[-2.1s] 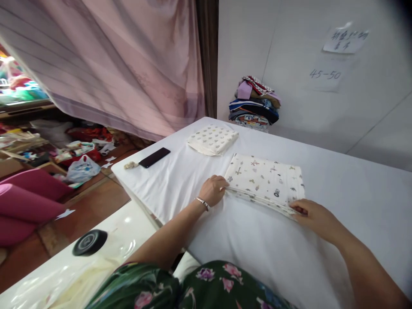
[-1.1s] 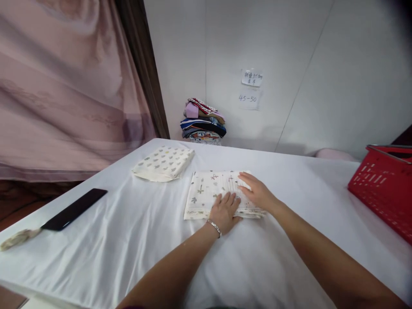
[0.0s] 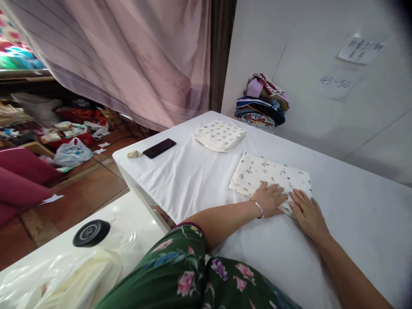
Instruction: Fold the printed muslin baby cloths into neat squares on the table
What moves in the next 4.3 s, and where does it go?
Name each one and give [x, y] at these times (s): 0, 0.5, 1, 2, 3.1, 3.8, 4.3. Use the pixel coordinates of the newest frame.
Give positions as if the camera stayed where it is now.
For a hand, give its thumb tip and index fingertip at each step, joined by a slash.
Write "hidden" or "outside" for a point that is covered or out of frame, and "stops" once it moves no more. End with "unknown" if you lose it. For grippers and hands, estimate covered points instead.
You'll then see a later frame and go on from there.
left hand: [286, 212]/[289, 197] [237, 188]/[237, 178] [236, 181]/[239, 175] [267, 193]/[268, 179] [281, 210]/[285, 192] [279, 206]/[287, 194] [287, 205]/[289, 197]
right hand: [292, 206]/[288, 194] [291, 217]/[290, 200] [292, 216]/[289, 199] [289, 216]/[286, 200] [288, 175]/[294, 166] [322, 200]/[317, 200] [316, 213]/[312, 218]

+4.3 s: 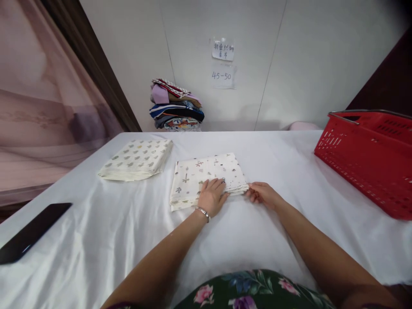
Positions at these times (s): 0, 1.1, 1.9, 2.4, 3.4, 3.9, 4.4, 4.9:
left hand: [228, 193]/[227, 184] [243, 187]/[241, 186] [243, 186]/[244, 186] [244, 187]/[244, 185] [244, 187]/[244, 186] [241, 185]/[244, 185] [244, 187]/[244, 188] [241, 185]/[244, 185]

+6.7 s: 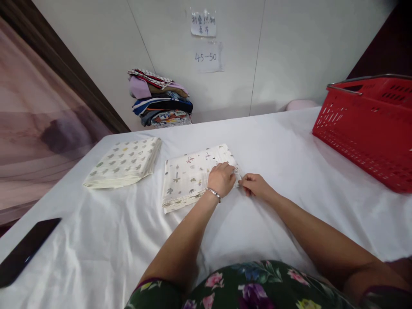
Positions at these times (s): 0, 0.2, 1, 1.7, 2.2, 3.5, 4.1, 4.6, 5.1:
left hand: [231, 174]/[234, 171] [232, 175]/[235, 173] [235, 179]/[237, 178] [229, 191]/[231, 186] [178, 206]/[178, 199] [198, 189]/[195, 178] [194, 168]/[188, 159] [194, 170]/[188, 162] [172, 169]/[165, 165]
right hand: [239, 182]/[244, 186] [239, 179]/[244, 184] [242, 178]/[243, 181] [239, 182]/[243, 176] [240, 182]/[237, 179] [197, 173]/[194, 158] [209, 170]/[211, 159] [208, 157]/[213, 148] [219, 158]/[222, 148]

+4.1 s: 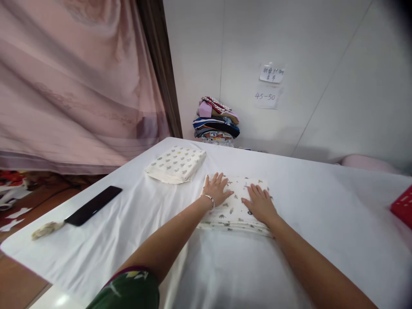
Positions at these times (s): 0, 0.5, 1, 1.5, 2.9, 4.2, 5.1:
white muslin cloth with small mixed prints: [237, 203] [239, 205] [236, 204] [236, 205] [235, 204] [245, 195] [245, 196]
left hand: [233, 193]/[228, 181] [231, 194]/[226, 182] [212, 185]/[206, 178] [206, 185]/[203, 187] [201, 202]/[194, 200] [207, 177]/[204, 180] [205, 178]/[202, 175]
right hand: [244, 200]/[248, 188] [247, 186]/[252, 178] [259, 192]/[263, 182] [265, 211]/[270, 197] [246, 186]/[248, 180] [242, 240]/[237, 220] [244, 238]/[239, 223]

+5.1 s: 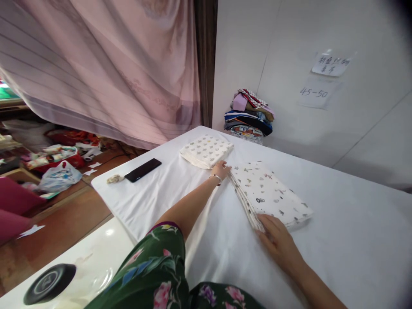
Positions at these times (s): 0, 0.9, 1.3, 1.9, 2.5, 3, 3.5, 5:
left hand: [230, 167]/[227, 164] [238, 182]/[242, 184] [237, 182]/[241, 184] [237, 185]/[242, 185] [236, 183]/[239, 185] [242, 184]/[246, 178] [250, 192]/[250, 187] [269, 227]/[275, 217]
right hand: [261, 232]/[257, 216] [255, 207]/[257, 212] [253, 207]/[256, 212] [256, 207]/[258, 213] [254, 207]/[255, 212] [251, 209]/[252, 211] [251, 225]/[248, 212] [314, 215]/[310, 203]

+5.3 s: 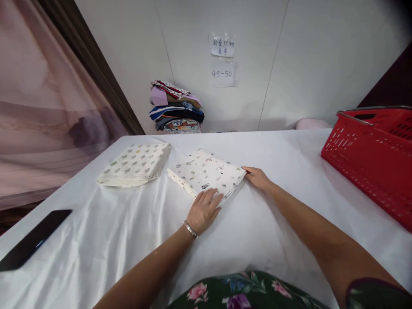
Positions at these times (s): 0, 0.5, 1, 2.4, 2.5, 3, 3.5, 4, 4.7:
left hand: [218, 206]/[223, 196] [218, 204]/[221, 202] [226, 209]/[223, 197] [219, 202]/[219, 198] [221, 204]/[220, 198] [218, 203]/[219, 198] [220, 205]/[220, 201] [238, 183]/[235, 179] [235, 177]/[233, 179]

